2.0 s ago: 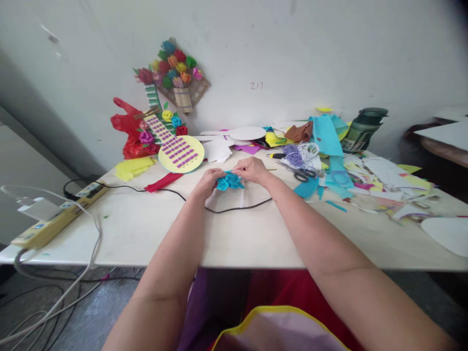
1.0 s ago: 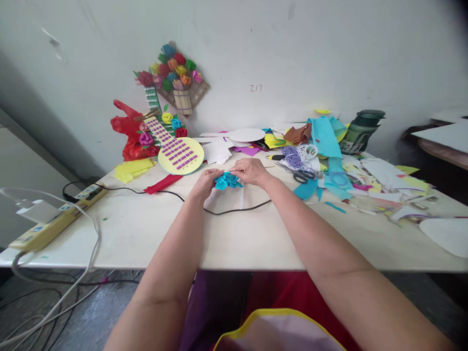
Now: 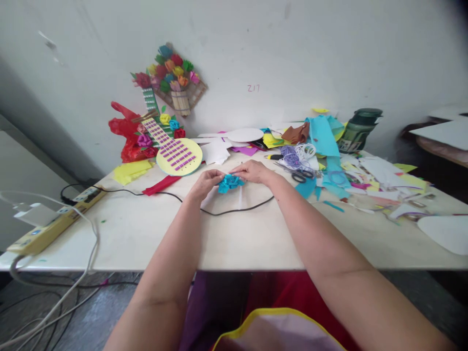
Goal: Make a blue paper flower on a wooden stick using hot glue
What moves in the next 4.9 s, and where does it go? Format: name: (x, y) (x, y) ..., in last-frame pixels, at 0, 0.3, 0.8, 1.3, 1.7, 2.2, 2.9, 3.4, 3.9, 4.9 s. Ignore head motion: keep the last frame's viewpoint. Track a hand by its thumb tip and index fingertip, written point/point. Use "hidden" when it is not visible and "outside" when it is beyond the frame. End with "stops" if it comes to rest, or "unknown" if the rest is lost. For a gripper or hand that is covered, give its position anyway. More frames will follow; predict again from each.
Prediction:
blue paper flower: (230, 183) (230, 183) (228, 181) (226, 181) (224, 180) (224, 179) (226, 179) (225, 177) (221, 175) (219, 169)
left hand: (228, 177)/(224, 179) (228, 177)/(223, 178) (225, 174)/(223, 178) (222, 173)/(219, 178) (222, 173)/(220, 176) (222, 174)/(220, 175) (222, 177)/(221, 174) (225, 178)/(222, 170) (222, 176)/(219, 170) (216, 170)/(212, 165)
right hand: (235, 176)/(229, 173) (235, 176)/(227, 172) (232, 175)/(225, 172) (229, 175)/(222, 173) (229, 174)/(222, 169) (232, 174)/(225, 168) (233, 173)/(225, 167) (233, 172)/(225, 165) (239, 171)/(231, 163) unknown

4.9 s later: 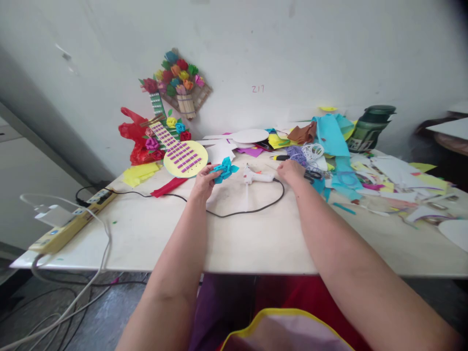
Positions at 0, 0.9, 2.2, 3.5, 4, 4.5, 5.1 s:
blue paper flower: (224, 171) (226, 169) (236, 183) (238, 185) (229, 181) stops
thin wooden stick: hidden (289, 180) (289, 180) (289, 180) hidden hidden (247, 162)
left hand: (222, 172)/(218, 167) (224, 171)/(220, 166) (231, 173)/(228, 169) (231, 178)/(228, 180) (224, 172)/(221, 174) stops

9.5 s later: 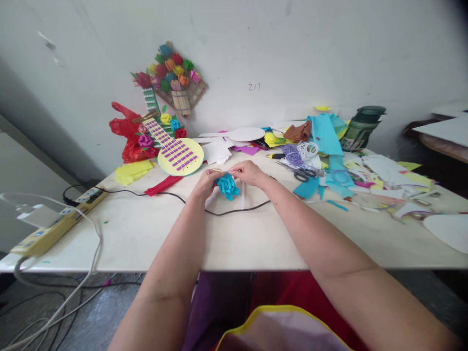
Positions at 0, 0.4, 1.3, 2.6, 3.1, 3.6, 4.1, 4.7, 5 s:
blue paper flower: (227, 186) (229, 185) (229, 185) (229, 186) (230, 185) (229, 182) (228, 176) stops
left hand: (226, 174)/(225, 179) (226, 174)/(224, 178) (227, 176)/(228, 178) (228, 173)/(222, 179) (228, 174)/(225, 178) (225, 167)/(225, 176) (228, 177)/(223, 169) (227, 178)/(221, 170) (225, 181)/(221, 172)

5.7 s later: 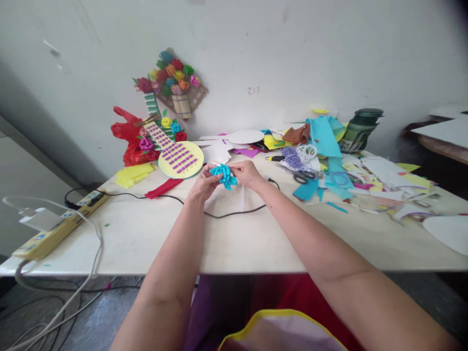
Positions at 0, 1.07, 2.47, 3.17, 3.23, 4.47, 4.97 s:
thin wooden stick: (230, 168) (234, 171) (238, 173) (245, 173) (245, 173) (240, 170) (268, 163)
left hand: (223, 176)/(215, 170) (217, 165)/(220, 174) (220, 171)/(222, 176) (226, 177)/(225, 175) (226, 177)/(226, 174) (223, 174)/(220, 169) (222, 173)/(218, 168)
right hand: (230, 169)/(223, 171) (230, 174)/(224, 173) (234, 177)/(226, 175) (234, 173)/(227, 175) (234, 173)/(227, 174) (246, 173)/(244, 176) (269, 165)/(268, 166)

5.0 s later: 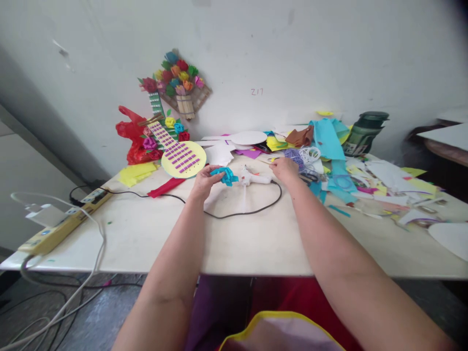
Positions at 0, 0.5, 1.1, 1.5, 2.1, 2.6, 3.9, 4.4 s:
thin wooden stick: (271, 165) (291, 175) hidden hidden hidden hidden hidden hidden
white hot glue gun: (255, 177) (255, 177) (258, 161) (252, 159) (250, 160) stops
right hand: (271, 167)/(270, 167) (259, 179)/(257, 173) (256, 169)/(258, 167) (249, 170)/(256, 172) (246, 173)/(253, 173) (245, 173)/(252, 173) (244, 172)/(250, 171) (244, 172)/(246, 166)

